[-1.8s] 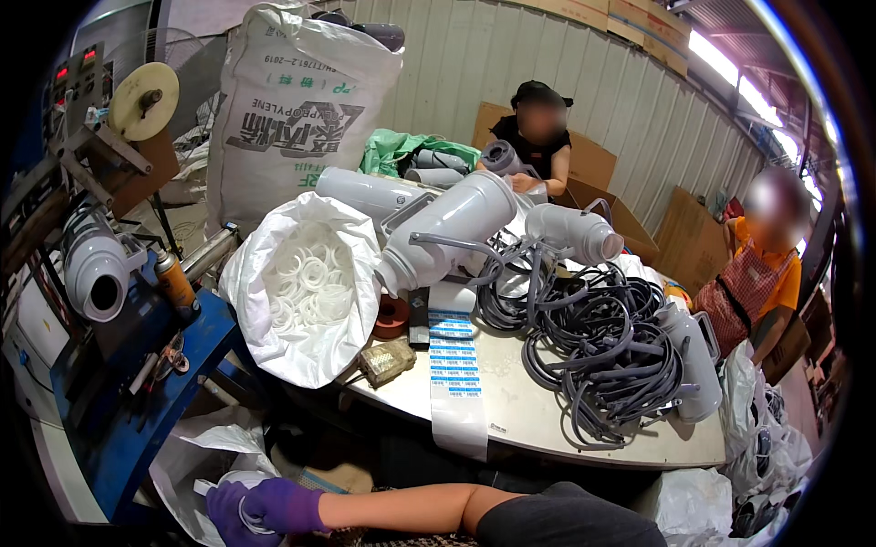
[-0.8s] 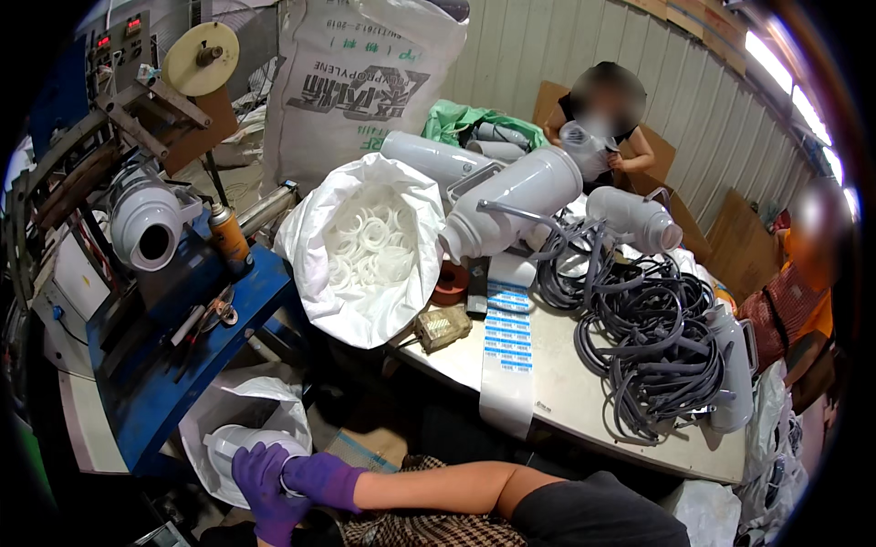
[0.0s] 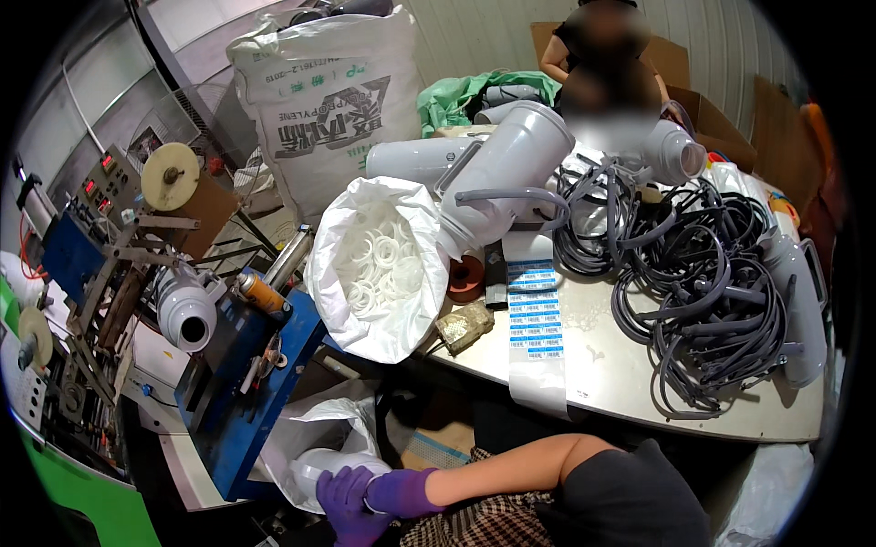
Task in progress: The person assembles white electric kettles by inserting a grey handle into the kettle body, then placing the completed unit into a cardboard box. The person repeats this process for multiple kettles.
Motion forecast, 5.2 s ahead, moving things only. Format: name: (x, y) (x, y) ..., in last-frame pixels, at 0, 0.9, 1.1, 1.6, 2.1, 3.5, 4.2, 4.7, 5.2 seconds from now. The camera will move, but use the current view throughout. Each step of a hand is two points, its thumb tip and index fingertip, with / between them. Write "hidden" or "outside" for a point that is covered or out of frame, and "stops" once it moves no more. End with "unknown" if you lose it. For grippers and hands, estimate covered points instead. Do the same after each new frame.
white kettle body: (333, 473) (426, 450) (428, 457) (432, 475) (389, 477) (376, 393) (387, 391) (305, 429) (207, 494)
white kettle body: (185, 309) (185, 309) (185, 309) (185, 309) (185, 309) (185, 309) (185, 309) (185, 309) (194, 331)
small blue sticker: hidden hidden hidden hidden hidden (532, 356) (370, 339) (338, 339) (202, 358)
left hand: (394, 499)/(366, 478) (471, 470)/(477, 443) (471, 467)/(478, 441) (454, 490)/(448, 461) (460, 490)/(427, 447) (418, 481)/(439, 474) (433, 481)/(456, 469) (384, 523)/(290, 499) outside
right hand: (388, 512)/(376, 503) (459, 489)/(455, 482) (462, 484)/(459, 476) (468, 460)/(464, 452) (458, 484)/(452, 484) (539, 353)/(541, 346) (373, 343)/(381, 326) (343, 310)/(345, 308) (238, 381)/(236, 362)

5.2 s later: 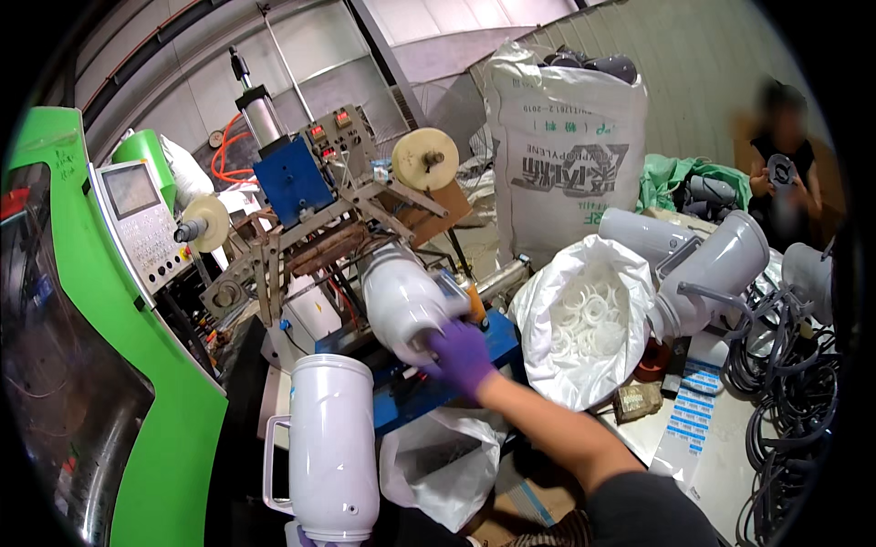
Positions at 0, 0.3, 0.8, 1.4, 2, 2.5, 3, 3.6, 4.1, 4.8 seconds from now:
white kettle body: (333, 446) (350, 370) (383, 278) (391, 284) stops
white kettle body: (405, 304) (550, 444) (544, 509) (534, 501) (479, 480) (503, 493) (507, 505) (484, 506) (484, 504) (496, 504)
grey curved handle: hidden hidden hidden hidden hidden (808, 318) (782, 237) (420, 386) (431, 361) (453, 379)
small blue sticker: (413, 332) (339, 308) hidden hidden hidden hidden hidden hidden hidden hidden
left hand: (329, 546)/(301, 528) (349, 453)/(308, 428) (409, 319)/(413, 289) (520, 508)/(523, 484) (435, 430)/(453, 428) (451, 432)/(467, 428) (441, 437)/(457, 431) (439, 443)/(456, 429) (435, 438)/(447, 412) (408, 429)/(440, 406)
right hand: (427, 366)/(435, 349) (628, 471)/(629, 455) (562, 539)/(571, 521) (570, 469)/(565, 449) (707, 377)/(707, 370) (798, 345)/(797, 337) (787, 310)/(775, 295) (467, 401)/(465, 418) (483, 389)/(487, 412) (518, 392)/(483, 413)

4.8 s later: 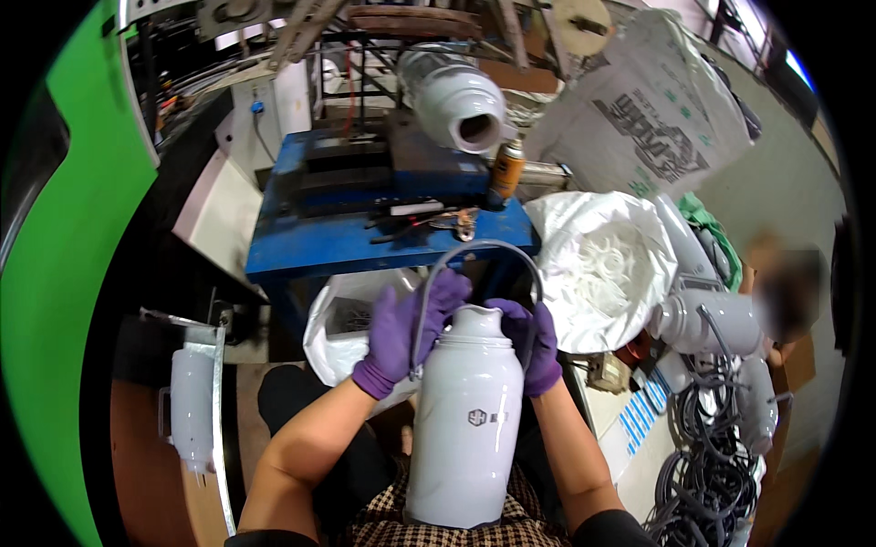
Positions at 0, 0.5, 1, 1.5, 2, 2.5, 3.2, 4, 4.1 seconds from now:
white kettle body: (465, 421) (452, 425) (463, 426) (807, 328) (781, 329) stops
white kettle body: (193, 408) (193, 408) (193, 408) (193, 408) (193, 408) (182, 412) (158, 407) (170, 378) (171, 374)
grey curved handle: (482, 246) (560, 432) (491, 315) (789, 342) hidden hidden hidden hidden hidden
left hand: (398, 283)/(447, 270) (453, 440)/(477, 398) (406, 311)/(447, 312) (386, 309)/(414, 315) (387, 332)/(403, 326) (206, 496)/(207, 498) (148, 426)/(133, 424) (170, 380)/(129, 345) (170, 386)/(126, 346)
right hand: (542, 301)/(491, 303) (528, 292)/(475, 300) (496, 323)/(475, 310) (771, 414)/(767, 394) (733, 378)/(730, 364) (617, 393)/(616, 375) (591, 414)/(588, 406) (541, 433)/(539, 426) (538, 432)/(537, 426)

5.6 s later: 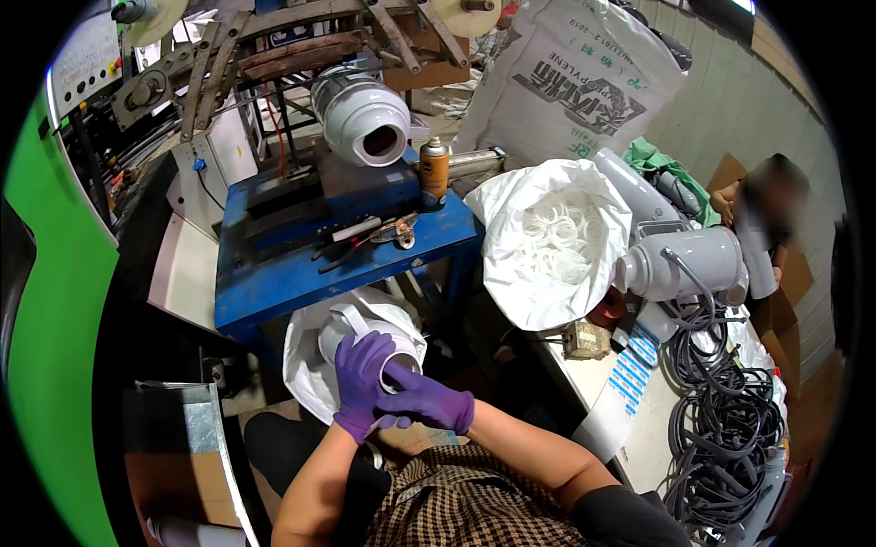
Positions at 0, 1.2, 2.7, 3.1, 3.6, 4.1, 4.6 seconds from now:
white kettle body: (367, 349) (364, 357) (334, 367) (382, 392) (485, 368) (500, 338) (496, 340)
small blue sticker: hidden hidden hidden hidden (630, 402) (625, 383) (521, 284)
white plastic ring: hidden (593, 229) (404, 387) (380, 407) hidden hidden hidden
left hand: (405, 375)/(392, 347) (397, 371)/(371, 338) (405, 390)/(397, 360) (391, 414)/(377, 386) (442, 490)/(422, 471) (450, 448)/(480, 452) (452, 444)/(483, 450)
right hand: (382, 406)/(371, 379) (583, 214)/(584, 218) (399, 404)/(397, 395) (378, 433)/(368, 420) (629, 414)/(637, 401) (625, 389)/(629, 385) (525, 281)/(528, 287)

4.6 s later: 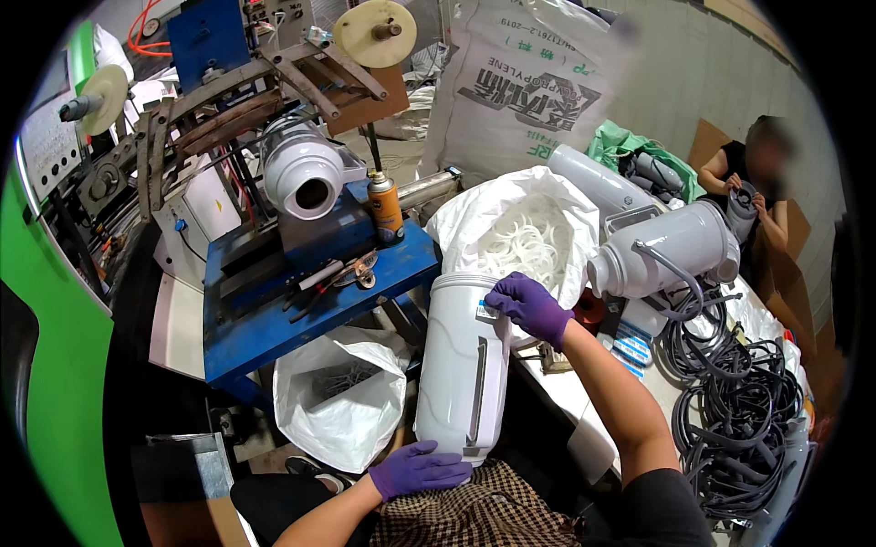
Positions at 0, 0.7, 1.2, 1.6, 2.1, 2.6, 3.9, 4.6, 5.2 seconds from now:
white kettle body: (302, 170) (302, 170) (420, 334) (472, 455) (472, 475) (348, 437) (418, 453) (383, 459) (386, 465)
white kettle body: (465, 366) (339, 390) (224, 324) (316, 162) (302, 167) stops
grey curved handle: hidden hidden hidden hidden hidden hidden (613, 317) (325, 301) (303, 291)
left hand: (439, 471)/(469, 475) (323, 497)/(298, 465) (211, 433)/(199, 400) (340, 223)/(329, 181) (424, 322)/(448, 249) (305, 378)/(303, 344) (374, 371)/(381, 352) (333, 377)/(356, 352) (341, 380)/(361, 357)
right hand: (488, 303)/(494, 308) (359, 258)/(358, 216) (482, 416)/(503, 393) (499, 484)/(513, 462) (496, 493)/(507, 472) (535, 324)/(542, 329) (602, 348)/(588, 272) (380, 328)/(370, 300) (373, 348)/(376, 339)

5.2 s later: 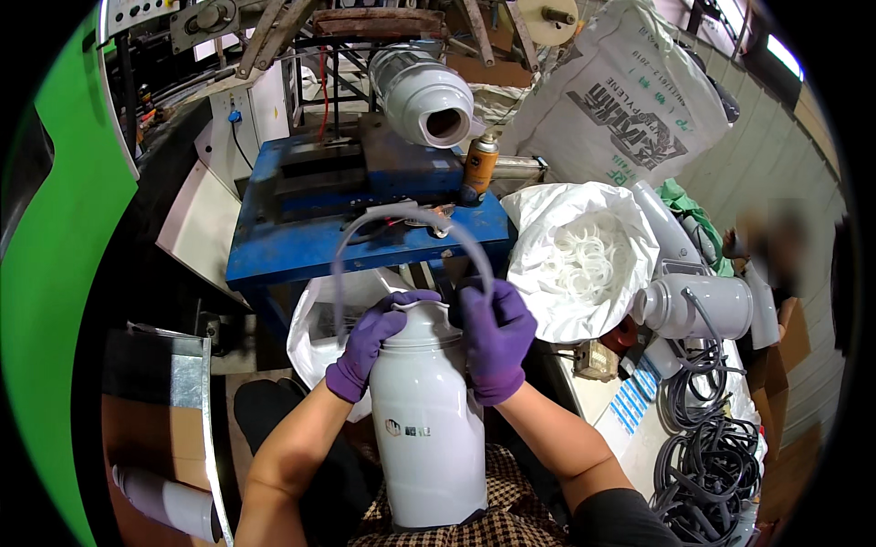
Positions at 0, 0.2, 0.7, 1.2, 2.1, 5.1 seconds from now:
white kettle body: (167, 502) (167, 502) (167, 502) (167, 502) (167, 502) (143, 474)
grey curved handle: (408, 212) (399, 238) (456, 237) (423, 244) (440, 254) hidden
left hand: (403, 319)/(430, 301) (407, 321)/(427, 304) (361, 281)/(370, 257) (381, 323)/(395, 320) (349, 311)/(375, 309) (172, 492)/(163, 489)
right hand: (465, 295)/(466, 287) (453, 303)/(455, 294) (512, 297)/(462, 289) (506, 287)/(438, 294) (459, 284)/(420, 288) unknown

